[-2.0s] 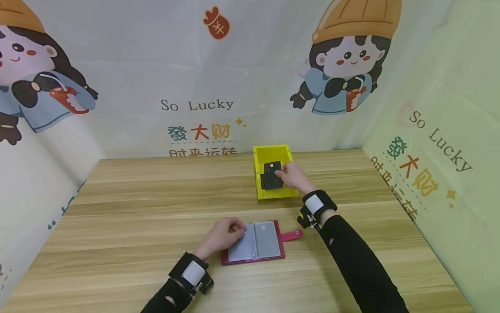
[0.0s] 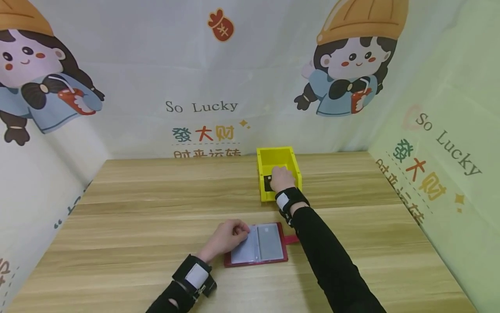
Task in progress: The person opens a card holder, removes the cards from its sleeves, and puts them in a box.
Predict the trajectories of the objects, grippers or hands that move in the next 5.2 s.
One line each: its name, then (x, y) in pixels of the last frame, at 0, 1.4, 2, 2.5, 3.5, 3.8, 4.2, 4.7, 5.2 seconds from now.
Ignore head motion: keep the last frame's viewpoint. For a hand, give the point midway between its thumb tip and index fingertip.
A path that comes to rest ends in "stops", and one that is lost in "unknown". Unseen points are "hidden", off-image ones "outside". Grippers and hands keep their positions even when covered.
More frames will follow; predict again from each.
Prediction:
right hand: (267, 178) (263, 226) (262, 230) (263, 228) (254, 230) (248, 239) (251, 236) (265, 231) (266, 232)

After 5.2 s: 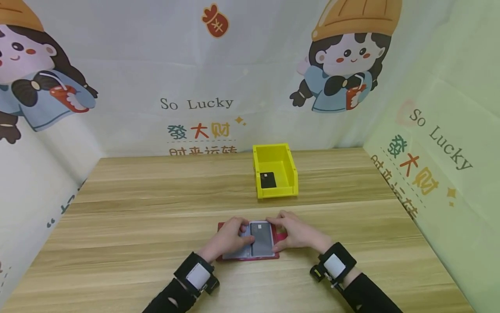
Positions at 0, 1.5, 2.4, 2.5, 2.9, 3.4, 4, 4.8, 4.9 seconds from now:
plain black chip card: (262, 239) (262, 239) (248, 239) (247, 238) (244, 237) (243, 236) (246, 230) (261, 220) (263, 218)
left hand: (246, 226) (246, 222) (234, 223) (233, 223) (231, 221) (229, 220) (230, 215) (240, 223) (243, 226)
right hand: (262, 228) (262, 228) (262, 228) (262, 228) (262, 228) (256, 225) (246, 229) (260, 220) (262, 216)

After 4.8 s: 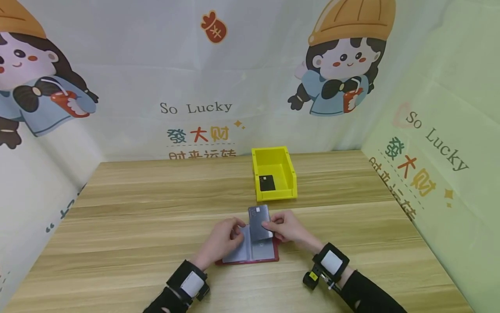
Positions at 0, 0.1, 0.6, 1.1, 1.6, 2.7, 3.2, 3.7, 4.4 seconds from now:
plain black chip card: (260, 223) (263, 220) (271, 198) (275, 182) (270, 173) (266, 181) stops
left hand: (239, 226) (242, 228) (248, 233) stops
right hand: (259, 222) (261, 219) (269, 200) (273, 184) (269, 177) (261, 179) stops

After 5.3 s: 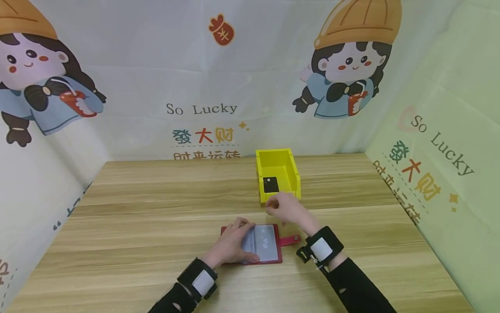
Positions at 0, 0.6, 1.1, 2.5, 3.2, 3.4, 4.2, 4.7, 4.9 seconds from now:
left hand: (252, 235) (251, 234) (251, 233) (239, 226) (231, 224) (237, 226) (248, 228) stops
right hand: (260, 205) (261, 224) (263, 224) (247, 229) (254, 233) (263, 233) stops

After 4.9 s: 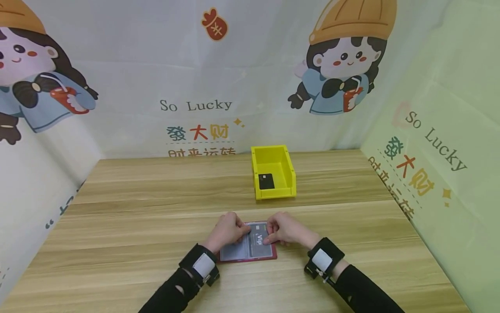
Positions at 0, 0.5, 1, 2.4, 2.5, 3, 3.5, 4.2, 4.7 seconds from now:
black VIP card: (260, 239) (260, 240) (260, 240) (260, 240) (260, 240) (260, 239) (259, 240) (253, 241) (244, 241)
left hand: (243, 227) (244, 227) (245, 228) (241, 221) (241, 220) (243, 221) (241, 224) (237, 223) (229, 224)

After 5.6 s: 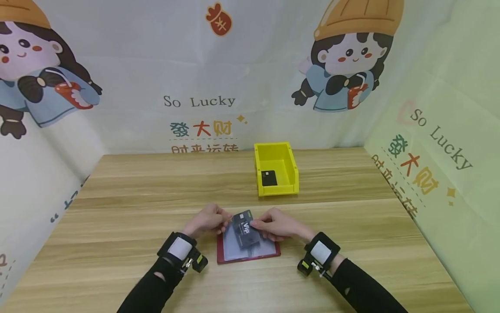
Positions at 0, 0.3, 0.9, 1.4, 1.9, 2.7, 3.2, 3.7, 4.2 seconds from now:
black VIP card: (245, 229) (248, 222) (261, 205) (274, 184) (276, 173) (270, 173) (269, 174) stops
left hand: (227, 216) (229, 210) (222, 198) (221, 198) (219, 197) (216, 195) (215, 197) unknown
right hand: (251, 226) (251, 225) (262, 210) (272, 183) (274, 170) (265, 173) stops

